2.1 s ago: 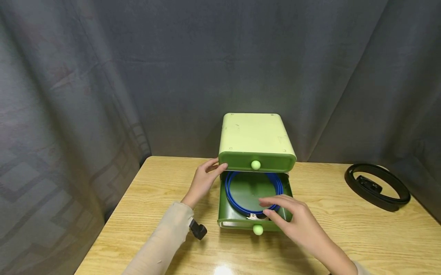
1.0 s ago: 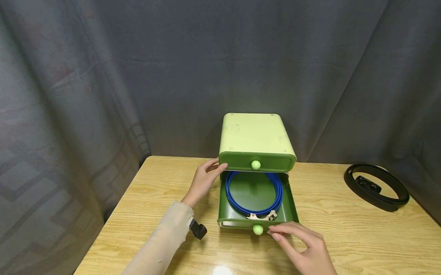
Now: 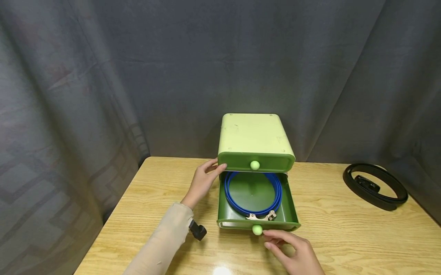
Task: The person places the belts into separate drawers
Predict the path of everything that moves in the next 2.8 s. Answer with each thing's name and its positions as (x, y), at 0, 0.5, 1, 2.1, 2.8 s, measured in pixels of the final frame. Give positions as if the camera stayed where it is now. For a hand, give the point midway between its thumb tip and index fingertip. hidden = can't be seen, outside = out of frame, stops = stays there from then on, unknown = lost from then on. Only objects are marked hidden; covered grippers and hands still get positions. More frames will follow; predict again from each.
right hand: (267, 243) (264, 240) (261, 236) (261, 234) (261, 229)

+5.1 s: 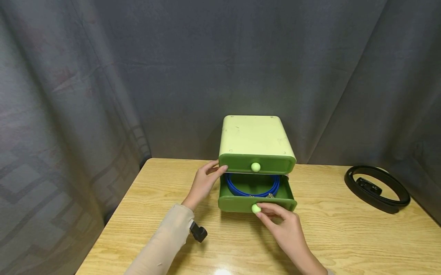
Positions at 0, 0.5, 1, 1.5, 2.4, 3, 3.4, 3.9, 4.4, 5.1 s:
green drawer with round knob: (256, 195) (256, 193) (255, 192) (255, 191) (255, 189) (255, 188) (255, 187) stops
right hand: (259, 212) (259, 209) (259, 207) (258, 204) (257, 199) (257, 198) (257, 196) (257, 194) (256, 192) (256, 190)

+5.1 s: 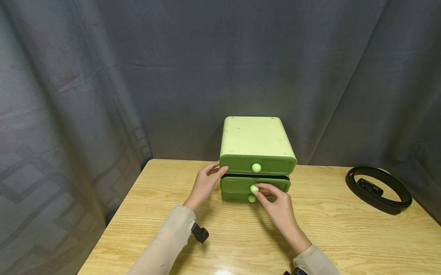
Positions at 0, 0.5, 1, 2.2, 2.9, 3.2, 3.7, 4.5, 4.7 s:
left hand: (227, 166) (228, 165) (228, 166) (225, 169) (226, 174) stops

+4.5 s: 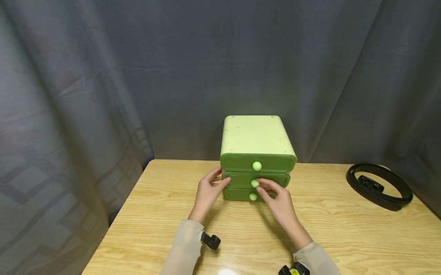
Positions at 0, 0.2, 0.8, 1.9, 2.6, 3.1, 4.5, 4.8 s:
right hand: (260, 185) (260, 186) (265, 191) (261, 199) (257, 198) stops

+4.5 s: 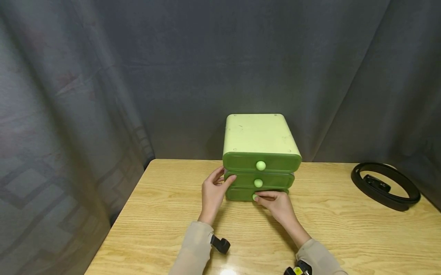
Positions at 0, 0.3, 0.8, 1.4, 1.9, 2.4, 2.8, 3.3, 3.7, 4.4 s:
green drawer with round knob: (256, 195) (256, 195) (257, 195) (257, 196) (257, 197) (258, 199) (258, 201) (258, 203) (258, 205) (258, 208)
right hand: (258, 198) (258, 198) (258, 198) (257, 200) (258, 203) (261, 207) (260, 211) (260, 215) (260, 219) (261, 226)

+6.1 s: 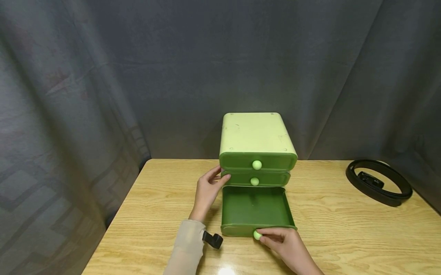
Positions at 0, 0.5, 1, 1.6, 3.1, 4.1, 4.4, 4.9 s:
right hand: (260, 239) (259, 240) (261, 240) (267, 240) (322, 218) (353, 207) (355, 203) (361, 194)

